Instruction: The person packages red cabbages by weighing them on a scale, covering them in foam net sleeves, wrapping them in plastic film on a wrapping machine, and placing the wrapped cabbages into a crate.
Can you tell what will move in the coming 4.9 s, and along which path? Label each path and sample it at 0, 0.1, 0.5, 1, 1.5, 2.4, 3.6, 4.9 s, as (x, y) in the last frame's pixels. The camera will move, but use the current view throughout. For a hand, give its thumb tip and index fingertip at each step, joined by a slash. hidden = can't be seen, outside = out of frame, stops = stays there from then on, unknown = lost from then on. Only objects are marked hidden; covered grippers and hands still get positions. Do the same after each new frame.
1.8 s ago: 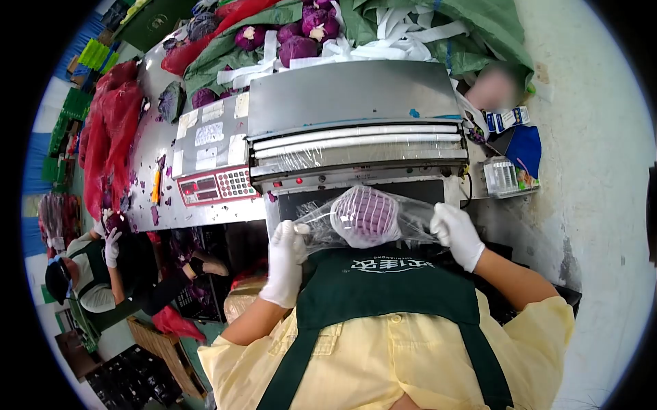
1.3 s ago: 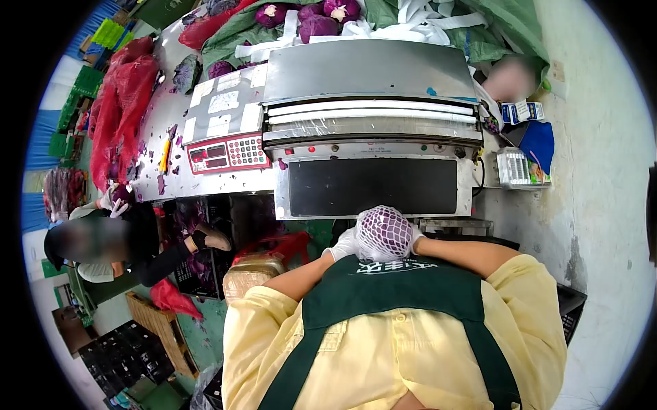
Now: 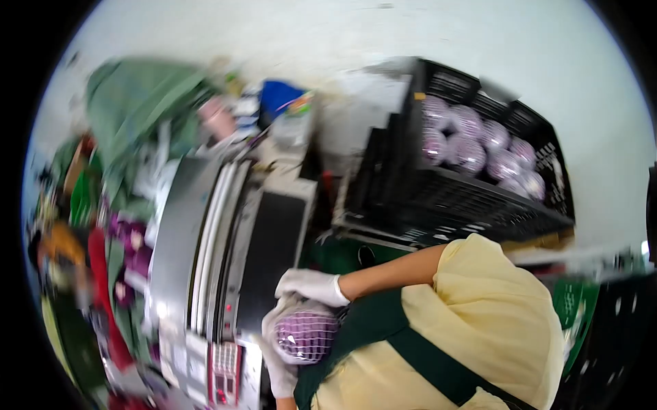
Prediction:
film-wrapped netted red cabbage: (305, 334) (309, 308) (532, 136) (532, 172) hidden hidden (527, 172) (527, 172)
small steel table: hidden hidden hidden (531, 327) (531, 327) (510, 332) (487, 331) (487, 331)
left hand: (248, 330)/(278, 311) (264, 309)/(289, 293) (547, 151)/(507, 92) (523, 162)/(534, 164) (582, 181)/(578, 178) (596, 198)/(589, 189) (496, 73)/(482, 59) (581, 173)/(574, 163)
right hand: (280, 290)/(283, 299) (303, 282)/(297, 283) (545, 172)/(548, 152) (573, 188)/(575, 188) (590, 219)/(595, 215) (501, 351)/(493, 344) (567, 267)/(563, 263) (541, 309)/(539, 305)

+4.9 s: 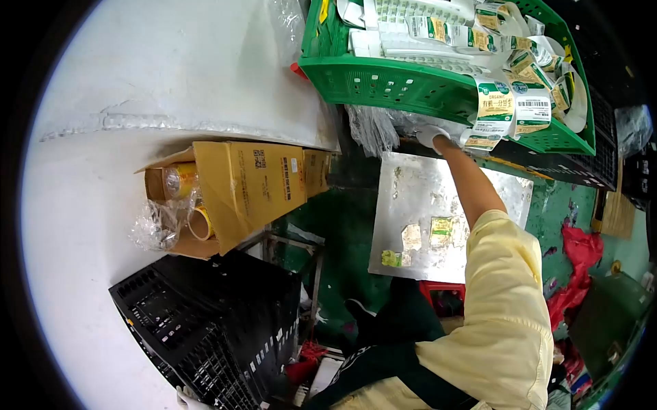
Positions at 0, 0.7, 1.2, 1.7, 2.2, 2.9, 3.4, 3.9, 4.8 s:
black crate of wrapped cabbages: (185, 333) (209, 359) (221, 351) (224, 369) outside (486, 229) (470, 261) outside outside
empty black folding crate: (251, 323) (251, 323) (251, 323) (251, 323) (251, 323) (251, 323) (251, 323) (256, 333) (265, 334)
left hand: (180, 389)/(179, 386) outside outside outside outside (386, 187)/(382, 199) (250, 356)/(239, 352) (209, 377)/(199, 378) (267, 392)/(261, 389)
right hand: (418, 135)/(412, 130) (257, 274)/(259, 271) (164, 353)/(168, 346) (172, 392)/(178, 388) outside (565, 245)/(564, 242) (554, 282)/(567, 270) (238, 390)/(233, 390) (262, 395)/(260, 385)

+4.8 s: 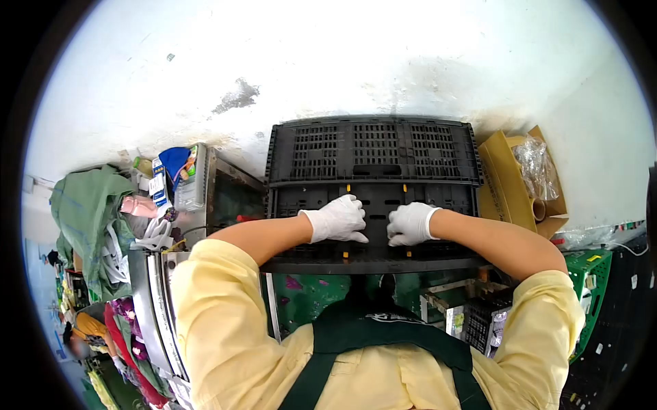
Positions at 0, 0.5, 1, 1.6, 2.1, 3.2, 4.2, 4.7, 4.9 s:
empty black folding crate: (372, 200) (376, 194) (395, 171) (369, 206) (341, 142) stops
white foam net sleeve: hidden hidden hidden hidden hidden hidden (145, 327) (173, 401) (185, 406)
left hand: (362, 242)/(349, 227) (364, 151)/(365, 128) (369, 235)/(352, 217) (163, 296)/(142, 281) outside outside outside (169, 407)/(166, 406) outside/(179, 408)
right hand: (392, 246)/(396, 237) (405, 248)/(404, 240) (499, 190)/(510, 194) (492, 219)/(501, 225) (492, 227)/(491, 229) (155, 338)/(156, 335) (144, 324)/(142, 319) (168, 394)/(170, 388) (179, 406)/(186, 406)

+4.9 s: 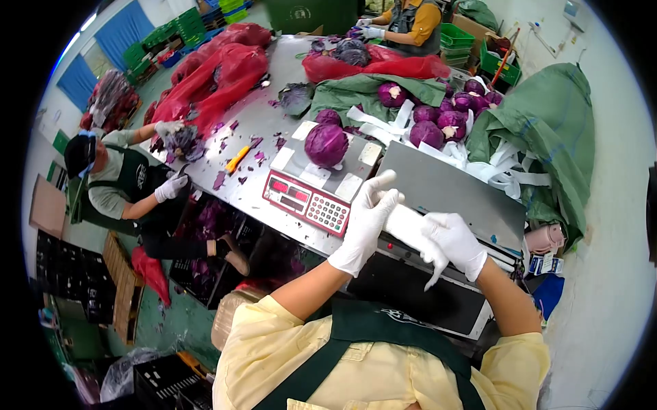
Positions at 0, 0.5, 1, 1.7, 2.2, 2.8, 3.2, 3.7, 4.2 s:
red cabbage: (326, 145) (326, 145) (326, 145) (326, 145) (326, 145) (324, 146) (306, 168) (350, 143) (432, 109)
white foam net sleeve: (413, 231) (394, 270) (392, 256) (366, 250) (328, 173) (348, 174) (325, 195) (349, 160) (430, 119)
left hand: (400, 192)/(398, 184) (360, 231)/(355, 218) (316, 192)/(314, 187) (287, 208)/(297, 211) (284, 139)/(282, 136) (303, 118)/(318, 131) (296, 117)/(313, 123) (336, 104)/(357, 118) (425, 73)/(442, 89)
right hand: (420, 223)/(413, 234) (398, 247)/(384, 257) (326, 192)/(328, 194) (310, 240)/(311, 244) (335, 157)/(340, 165) (341, 121)/(337, 121) (334, 119)/(326, 123) (379, 106)/(378, 114) (458, 128)/(458, 130)

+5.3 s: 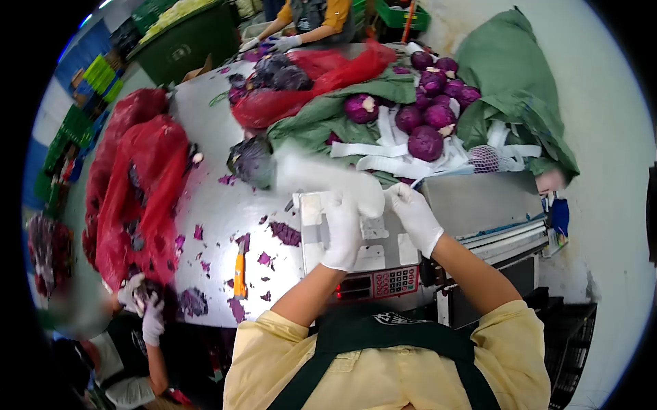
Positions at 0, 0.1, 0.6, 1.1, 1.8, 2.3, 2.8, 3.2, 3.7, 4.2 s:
red cabbage: (425, 143) (425, 143) (425, 147) (433, 126) (387, 284) (414, 293) (411, 156) (430, 119) (431, 146) (431, 146)
white foam net sleeve: (331, 182) (408, 148) (432, 136) (444, 114) (383, 302) (409, 286) (415, 155) (432, 118) (431, 146) (431, 146)
white foam net sleeve: hidden hidden hidden hidden hidden hidden (451, 148) (450, 142) (523, 133) (516, 143)
left hand: (365, 182)/(372, 179) (369, 165)/(377, 161) (408, 117)/(411, 124) (411, 97)/(416, 93) (337, 246)/(380, 252) (361, 232)/(393, 223) (406, 121)/(421, 125) (416, 98)/(431, 106) (449, 141)/(444, 136) (462, 120)/(446, 93)
right hand: (383, 194)/(383, 195) (418, 168)/(413, 170) (444, 127)/(441, 128) (460, 117)/(458, 112) (415, 330)/(394, 320) (424, 260)/(407, 260) (453, 141)/(449, 137) (462, 139)/(464, 138) (539, 130)/(536, 134) (526, 125)/(521, 123)

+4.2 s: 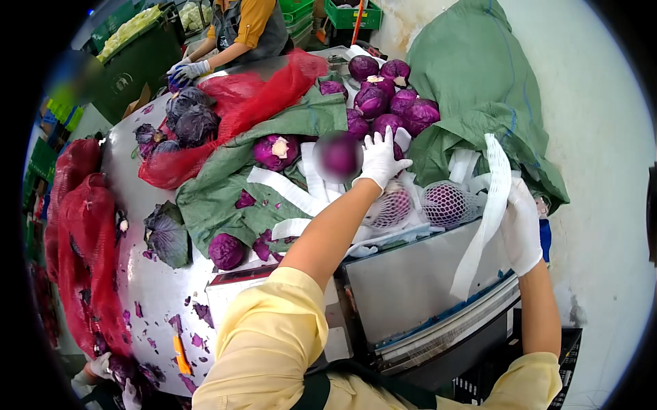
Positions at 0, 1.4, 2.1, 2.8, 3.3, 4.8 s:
red cabbage: (386, 151) (281, 295) (273, 341) (274, 352) (278, 335) (299, 349)
white foam net sleeve: (489, 215) outside outside outside outside outside
left hand: (407, 157)/(381, 121) (278, 352)/(227, 297) (278, 397)/(243, 389) (253, 405)/(215, 390) (287, 395)/(276, 395) outside
right hand: (508, 183)/(500, 180) (464, 401)/(444, 400) outside outside outside outside/(289, 394)

